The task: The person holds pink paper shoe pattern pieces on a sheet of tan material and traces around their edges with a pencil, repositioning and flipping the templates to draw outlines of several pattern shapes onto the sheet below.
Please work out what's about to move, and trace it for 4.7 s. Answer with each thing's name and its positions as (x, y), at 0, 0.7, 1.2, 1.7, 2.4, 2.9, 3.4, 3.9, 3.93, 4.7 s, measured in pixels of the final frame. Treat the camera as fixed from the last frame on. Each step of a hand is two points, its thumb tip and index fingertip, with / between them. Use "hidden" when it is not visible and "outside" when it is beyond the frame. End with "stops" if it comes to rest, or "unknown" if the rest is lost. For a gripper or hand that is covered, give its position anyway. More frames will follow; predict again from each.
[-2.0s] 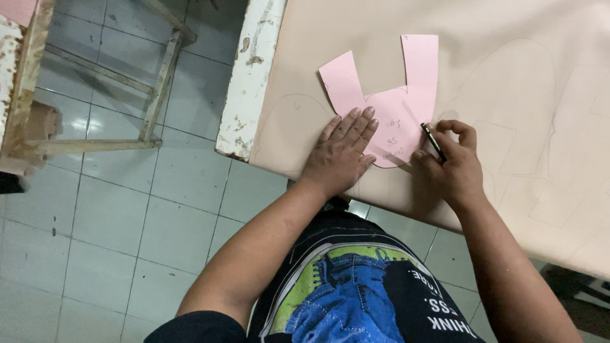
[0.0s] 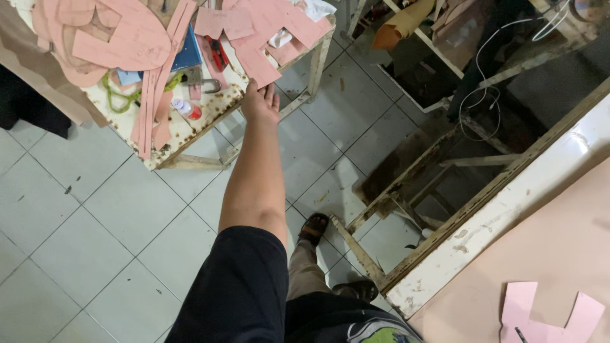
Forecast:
black pencil: hidden hidden hidden outside outside (480, 341) outside stops
pink shoe pattern marked 35: (549, 333) hidden hidden (550, 338) outside outside outside outside outside outside
pink shoe pattern marked 36/37: (136, 40) (135, 32) (129, 23) outside (582, 277) (596, 289) (603, 293) (606, 299) (608, 300) outside
left hand: (243, 60)/(259, 58) (183, 62)/(137, 20) (168, 47)/(144, 34) outside (554, 219)/(567, 209) (518, 220)/(547, 195) (512, 221)/(541, 200) (510, 219)/(541, 191) (511, 219)/(542, 192) (475, 239)/(485, 221)

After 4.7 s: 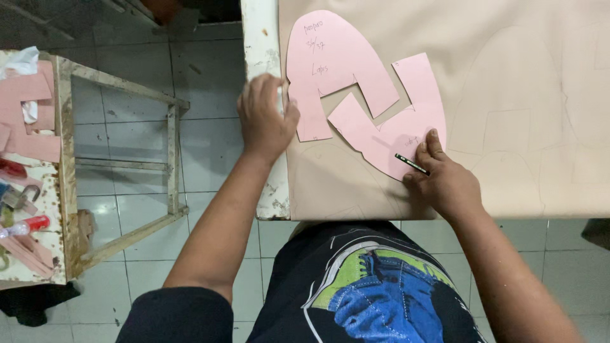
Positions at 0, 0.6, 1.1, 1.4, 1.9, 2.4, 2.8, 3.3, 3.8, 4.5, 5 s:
pink shoe pattern marked 36/37: (332, 63) (332, 63) (332, 63) (332, 63) (332, 63) (332, 63) (341, 70) (347, 68) (336, 68) stops
left hand: (292, 104)/(283, 82) (307, 140)/(304, 109) (290, 124)/(270, 102) (297, 123)/(287, 112) (309, 145)/(301, 119) (287, 128)/(285, 103) (340, 77)/(322, 13) (332, 62)/(300, 21) (318, 58)/(303, 17) (314, 58)/(301, 20) (313, 56)/(301, 20)

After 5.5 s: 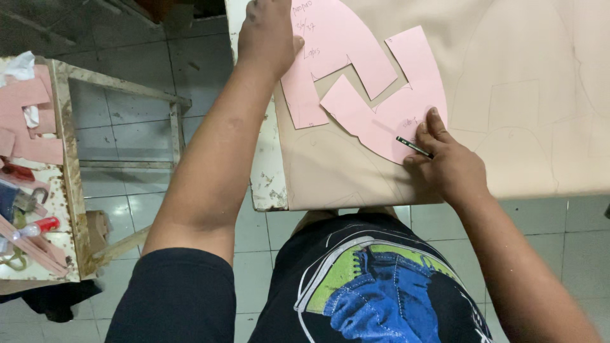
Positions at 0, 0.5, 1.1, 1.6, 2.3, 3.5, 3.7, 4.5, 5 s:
black pencil: (415, 148) (443, 112) (472, 98) (481, 101) (481, 103) (473, 107) (471, 107) (470, 111) (471, 114)
left hand: (303, 36)/outside (335, 124)/(335, 105) (336, 123)/(333, 104) (338, 124)/(329, 96) (340, 127)/(326, 95) (337, 126)/(323, 94) (335, 125)/(321, 94) (333, 122)/(321, 92) (349, 138)/(330, 95)
right hand: (408, 158)/(417, 127) (433, 124)/(436, 116) (443, 119)/(453, 115) (445, 124)/(455, 122) (445, 125)/(454, 122) (440, 124)/(446, 121) (438, 124)/(444, 120) (437, 127)/(445, 122) (440, 128)/(447, 123)

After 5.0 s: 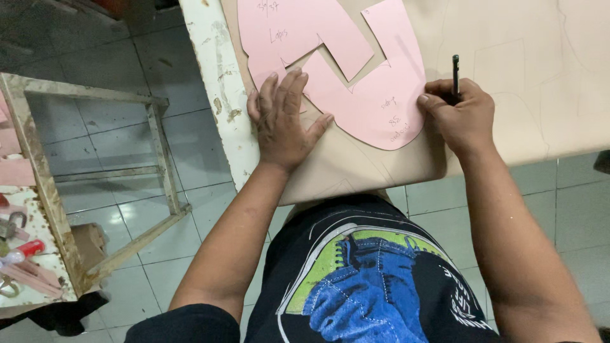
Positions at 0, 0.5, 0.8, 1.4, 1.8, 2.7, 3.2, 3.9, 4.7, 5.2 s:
black pencil: (456, 77) (455, 80) (453, 81) (449, 82) (443, 85) (422, 81) (370, 63) (380, 60) (379, 63) (389, 58)
left hand: (331, 120)/(303, 76) (330, 119)/(301, 75) (329, 119)/(300, 75) (329, 119)/(301, 74) (330, 117)/(302, 75) (292, 110)/(274, 78) (292, 111)/(263, 74) (283, 113)/(246, 69) (275, 113)/(247, 72) (272, 109)/(245, 72)
right hand: (424, 97)/(432, 91) (424, 100)/(433, 93) (422, 101)/(431, 92) (422, 101)/(431, 91) (417, 104)/(429, 90) (418, 100)/(422, 82) (364, 79)/(369, 47) (368, 84)/(377, 48) (367, 86)/(374, 49) (374, 77)/(380, 45)

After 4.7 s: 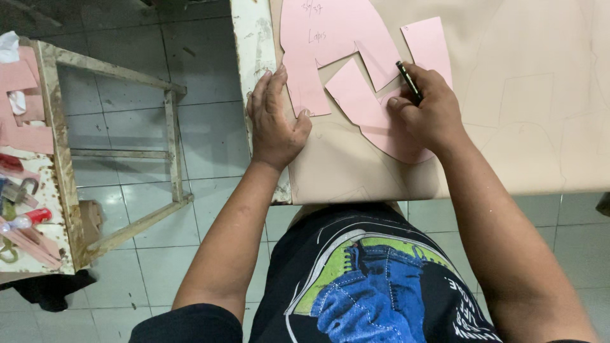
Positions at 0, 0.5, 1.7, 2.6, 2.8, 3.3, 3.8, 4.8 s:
black pencil: (409, 81) (419, 78) (468, 122) (461, 127) (460, 127) (463, 128) (491, 124) (457, 142)
left hand: (302, 116)/(282, 73) (299, 112)/(280, 73) (345, 121)/(327, 81) (342, 121)/(328, 84) (342, 122)/(325, 83) (345, 126)/(334, 91) (346, 126)/(337, 98) (344, 126)/(333, 97)
right hand: (394, 102)/(405, 67) (402, 93)/(411, 65) (432, 144)/(450, 119) (429, 145)/(448, 119) (429, 144)/(448, 120) (438, 140)/(447, 117) (464, 138)/(465, 126) (431, 154)/(448, 132)

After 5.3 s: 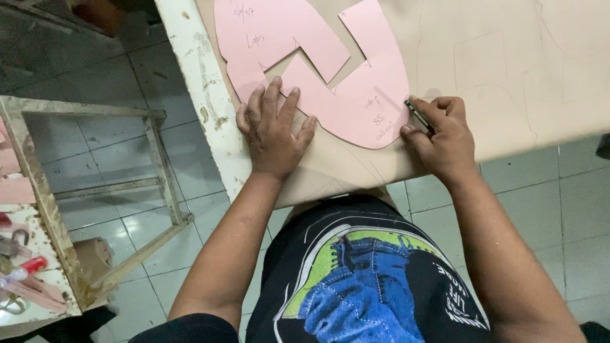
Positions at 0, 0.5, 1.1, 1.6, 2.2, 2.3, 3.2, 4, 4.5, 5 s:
black pencil: (419, 117) (415, 116) (424, 114) (438, 108) (424, 113) (426, 111) (436, 109) (437, 107) (432, 106) (427, 105)
pink shoe pattern marked 35: (360, 97) (363, 96) (367, 96) stops
left hand: (312, 122)/(296, 94) (314, 121)/(297, 93) (318, 123)/(299, 97) (320, 125)/(301, 102) (316, 125)/(295, 96) (314, 125)/(288, 91) (310, 124)/(292, 99) (306, 123)/(285, 94) (307, 123)/(286, 94) (286, 108)/(265, 81)
right hand: (406, 131)/(413, 102) (407, 131)/(410, 99) (413, 130)/(415, 96) (418, 123)/(433, 94) (407, 133)/(420, 96) (404, 135)/(420, 97) (410, 132)/(424, 99) (428, 123)/(429, 91) (411, 127)/(424, 98) (410, 127)/(424, 95)

